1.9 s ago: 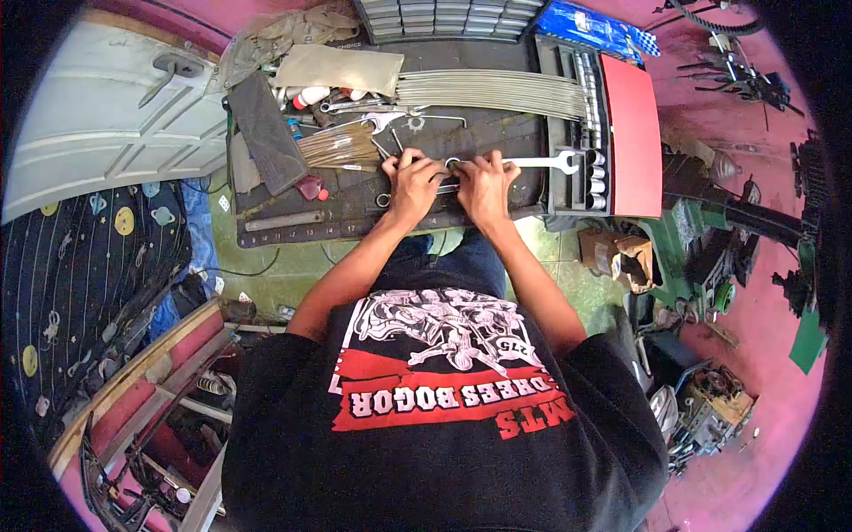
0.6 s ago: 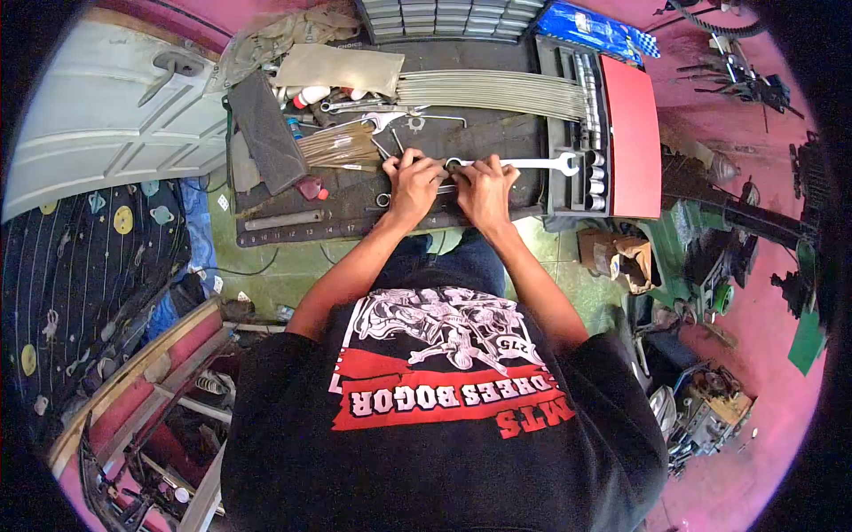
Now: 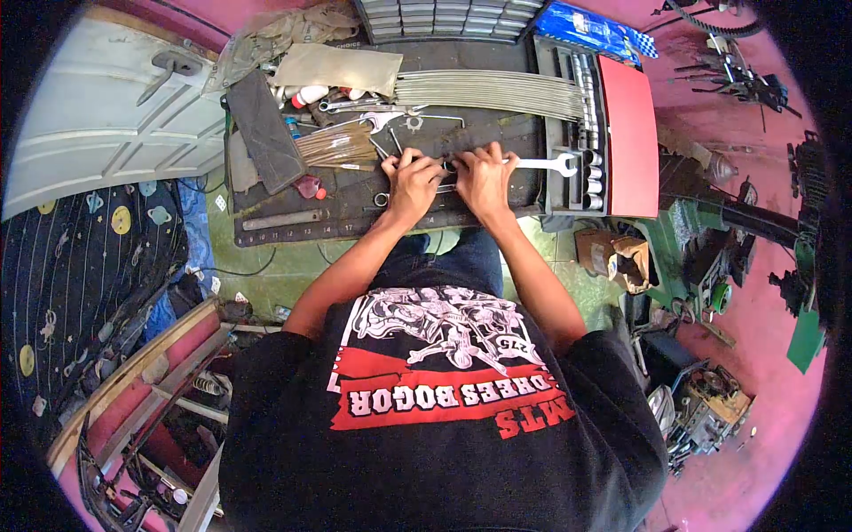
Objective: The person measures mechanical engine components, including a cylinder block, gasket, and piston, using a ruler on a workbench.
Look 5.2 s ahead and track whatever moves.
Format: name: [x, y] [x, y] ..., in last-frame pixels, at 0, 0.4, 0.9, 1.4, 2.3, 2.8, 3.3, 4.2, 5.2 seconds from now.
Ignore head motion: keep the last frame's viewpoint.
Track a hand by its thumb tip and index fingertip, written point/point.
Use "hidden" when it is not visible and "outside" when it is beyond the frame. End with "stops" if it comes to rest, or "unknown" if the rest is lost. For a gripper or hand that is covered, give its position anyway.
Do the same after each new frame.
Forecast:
right hand: [463, 165]/[461, 160] [464, 165]/[463, 159] [455, 177]/[452, 170] [480, 172]/[471, 166] [498, 174]/[493, 163] [480, 171]/[472, 164] [474, 169]/[468, 161] [496, 172]/[489, 159] [513, 175]/[502, 160]

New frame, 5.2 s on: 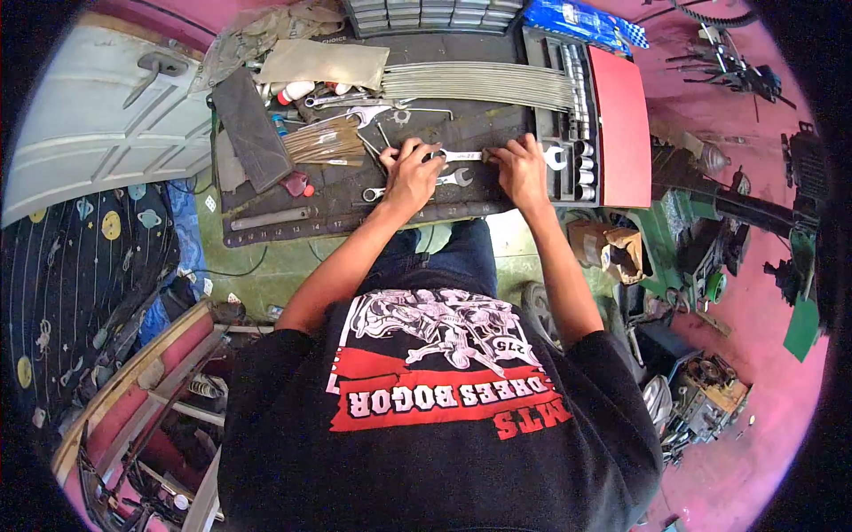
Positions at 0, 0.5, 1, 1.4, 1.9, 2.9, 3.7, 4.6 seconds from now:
right hand: [503, 167]/[492, 152] [495, 162]/[487, 153] [467, 161]/[460, 153] [476, 164]/[467, 152] [482, 163]/[473, 152] [481, 164]/[471, 153] [467, 163]/[458, 153] [462, 166]/[454, 154]

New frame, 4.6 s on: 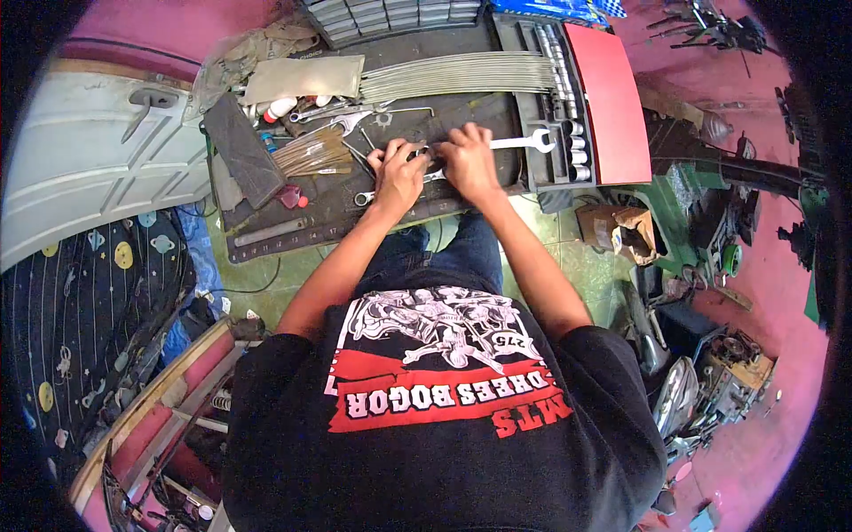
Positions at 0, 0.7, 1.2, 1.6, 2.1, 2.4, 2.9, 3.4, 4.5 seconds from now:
right hand: [449, 160]/[439, 149] [533, 139]/[532, 133] [536, 136]/[539, 132] [511, 148]/[511, 141] [475, 155]/[471, 145] [450, 162]/[444, 150] [465, 156]/[458, 147] [534, 149]/[526, 136] [467, 157]/[458, 146]

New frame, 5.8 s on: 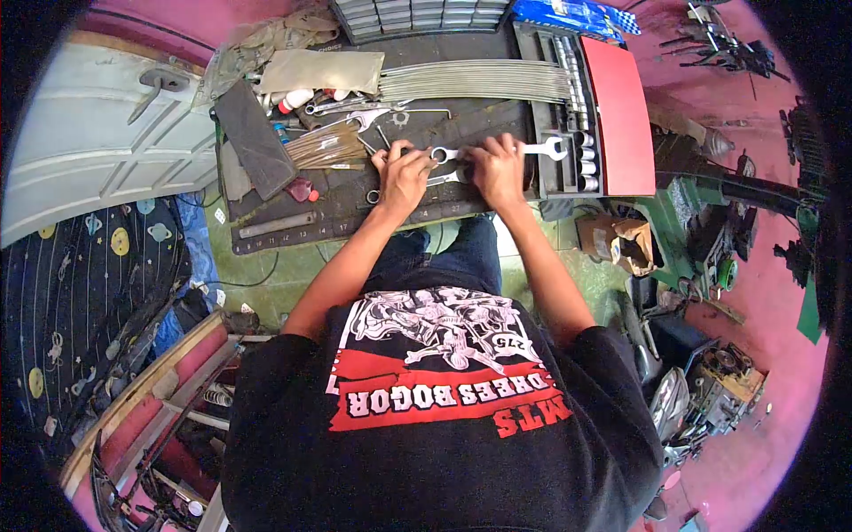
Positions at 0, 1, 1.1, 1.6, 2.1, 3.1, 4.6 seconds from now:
right hand: [478, 164]/[467, 152] [572, 165]/[568, 145] [570, 164]/[566, 145] [565, 166]/[560, 140] [570, 158]/[565, 139] [478, 150]/[470, 135] [485, 142]/[480, 119]

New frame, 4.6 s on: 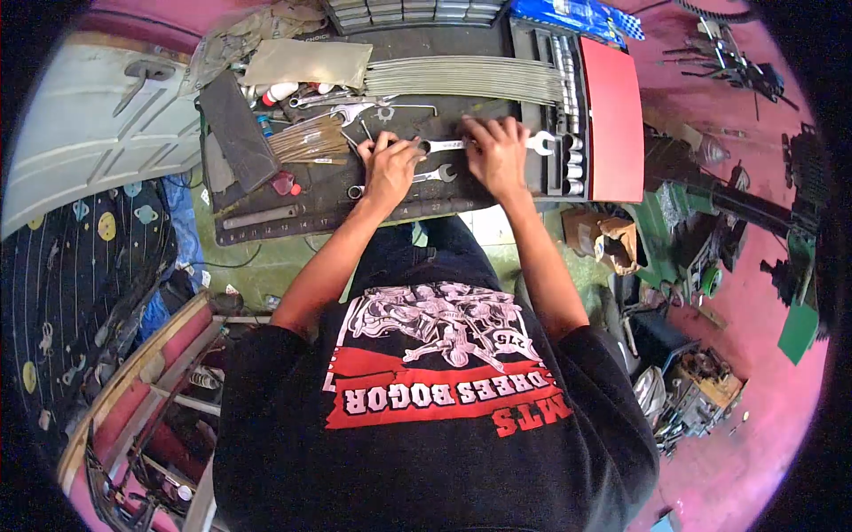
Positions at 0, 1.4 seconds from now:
large silver combination wrench: [486, 142] [498, 127]
left hand: [417, 159]/[421, 154] [448, 133]/[454, 123]

